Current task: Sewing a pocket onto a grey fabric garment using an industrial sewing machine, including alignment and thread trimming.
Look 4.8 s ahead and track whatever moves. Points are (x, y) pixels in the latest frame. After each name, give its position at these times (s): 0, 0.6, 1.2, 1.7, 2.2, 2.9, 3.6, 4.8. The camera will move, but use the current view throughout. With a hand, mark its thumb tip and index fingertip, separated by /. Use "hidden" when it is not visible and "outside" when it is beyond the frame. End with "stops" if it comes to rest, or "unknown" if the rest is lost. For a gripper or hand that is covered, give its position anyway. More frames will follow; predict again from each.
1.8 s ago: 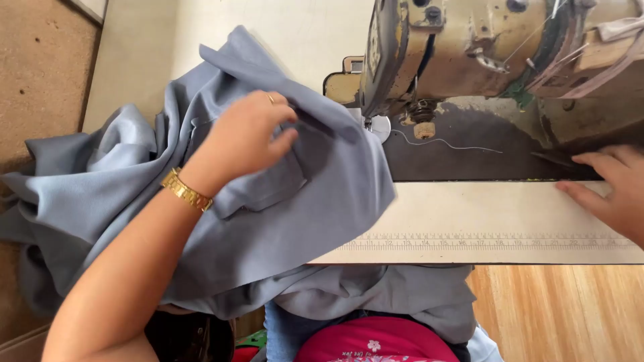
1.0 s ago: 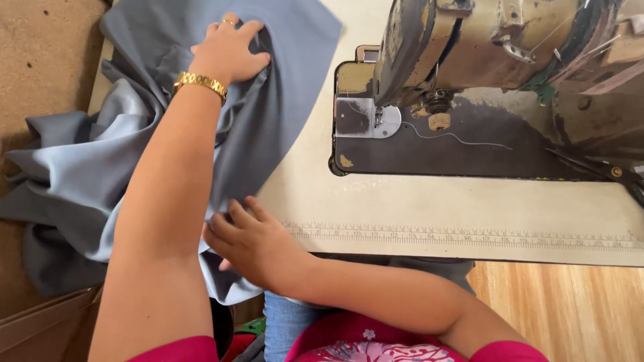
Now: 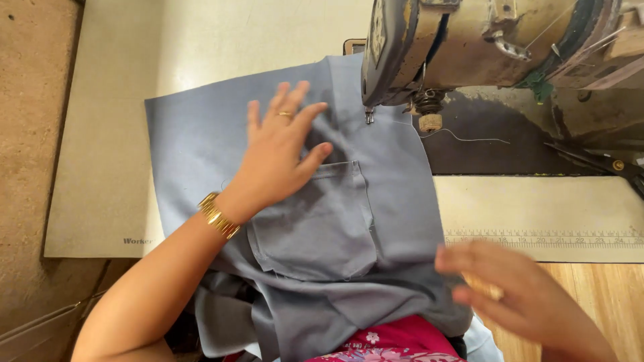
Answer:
grey fabric garment panel: (297, 191) (320, 187) (320, 185) (335, 178) (323, 190) stops
grey fabric pocket piece: (314, 221) (323, 212) (331, 215) (331, 212) (331, 212) (329, 218) stops
left hand: (328, 148)/(324, 109) (333, 173)/(328, 109) (309, 232)/(298, 164) (259, 207)/(217, 166) (258, 267)/(224, 182) (377, 169)/(390, 162) (380, 166)/(369, 165) (382, 163)/(367, 163)
right hand: (459, 296)/(436, 268) (406, 207)/(436, 151) (434, 125)/(449, 137) (455, 157)/(473, 111) (398, 220)/(412, 176) (375, 197)/(394, 199) (385, 198)/(389, 190) (386, 209)/(381, 204)

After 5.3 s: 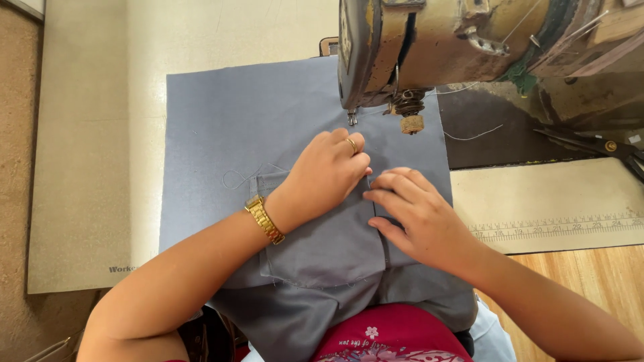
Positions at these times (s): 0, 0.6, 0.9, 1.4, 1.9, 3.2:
grey fabric garment panel: (307, 201) (306, 194) (294, 176) (291, 165) stops
grey fabric pocket piece: (322, 229) (317, 226) (308, 201) (305, 184) (307, 183) (305, 179)
left hand: (368, 168)/(352, 172) (365, 241)/(363, 185) (357, 211)/(355, 153) (354, 194)/(352, 136) (355, 190)/(353, 136) (354, 184)/(356, 136)
right hand: (369, 218)/(370, 197) (369, 223)/(362, 176) (365, 194)/(354, 145) (366, 172)/(356, 128) (392, 171)/(387, 135) (365, 113)/(369, 113)

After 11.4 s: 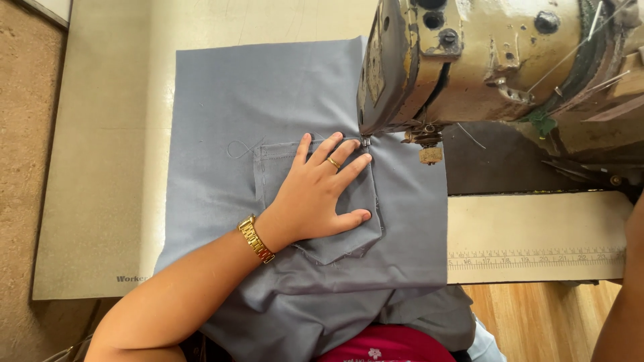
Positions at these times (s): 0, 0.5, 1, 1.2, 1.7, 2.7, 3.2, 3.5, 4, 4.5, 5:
small white size label: hidden hidden hidden hidden hidden (588, 182) (397, 197) (392, 210) (383, 182) (382, 181) (364, 155)
left hand: (368, 216)/(368, 158) (369, 217)/(370, 158) (372, 214)/(375, 156) (373, 214)/(377, 157) (369, 214)/(371, 157) (368, 212)/(368, 159) (393, 204)/(394, 204) (380, 210)/(380, 217) (359, 181)/(362, 184) (345, 165)/(352, 166) (345, 165)/(352, 161)

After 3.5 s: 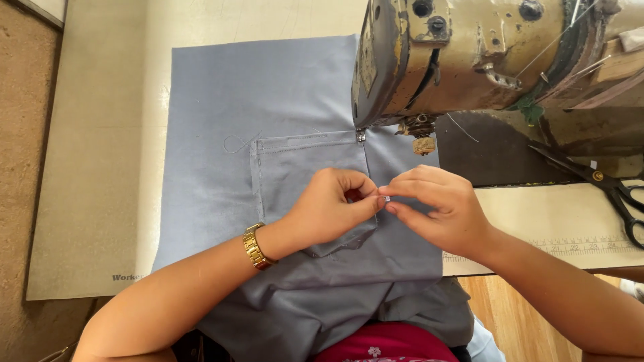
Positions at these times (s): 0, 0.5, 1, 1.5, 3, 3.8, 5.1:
small white size label: (387, 198) (379, 173) (378, 171) (359, 147) stops
left hand: (376, 199)/(375, 206) (355, 172)/(358, 175) (340, 156)/(348, 157) (341, 156)/(348, 152) (344, 165)/(352, 150) (347, 167)/(363, 168) (343, 155)/(356, 160)
right hand: (386, 202)/(383, 192) (385, 160)/(386, 157) (385, 168)/(379, 167) (373, 150)/(374, 151) (371, 148)/(372, 145) (379, 144)/(379, 143) (372, 143)/(369, 140)

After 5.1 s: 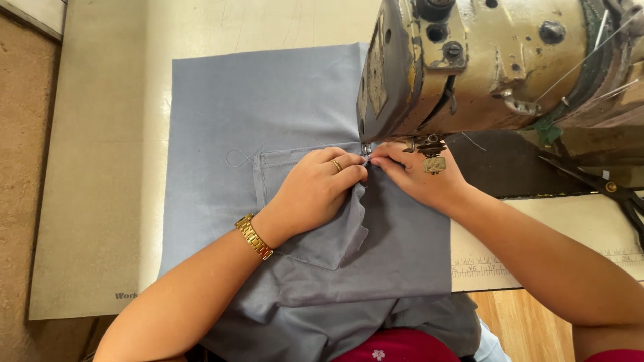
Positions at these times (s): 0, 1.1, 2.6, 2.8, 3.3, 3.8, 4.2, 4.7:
grey fabric pocket piece: (313, 205) (319, 204) (317, 214) (319, 216) (313, 208) (314, 219) stops
left hand: (350, 172)/(363, 177) (360, 188)/(360, 163) (346, 279)/(338, 259) (346, 284)/(334, 259) (339, 239)/(316, 240) (317, 301)/(306, 295) (327, 280)/(304, 237) (270, 266)/(274, 242)
right hand: (379, 157)/(375, 154) (377, 223)/(370, 212) (384, 265)/(371, 251) (371, 241)/(359, 225) (359, 236)/(359, 234) (367, 276)/(367, 261) (348, 308)/(355, 302) (306, 296)/(318, 301)

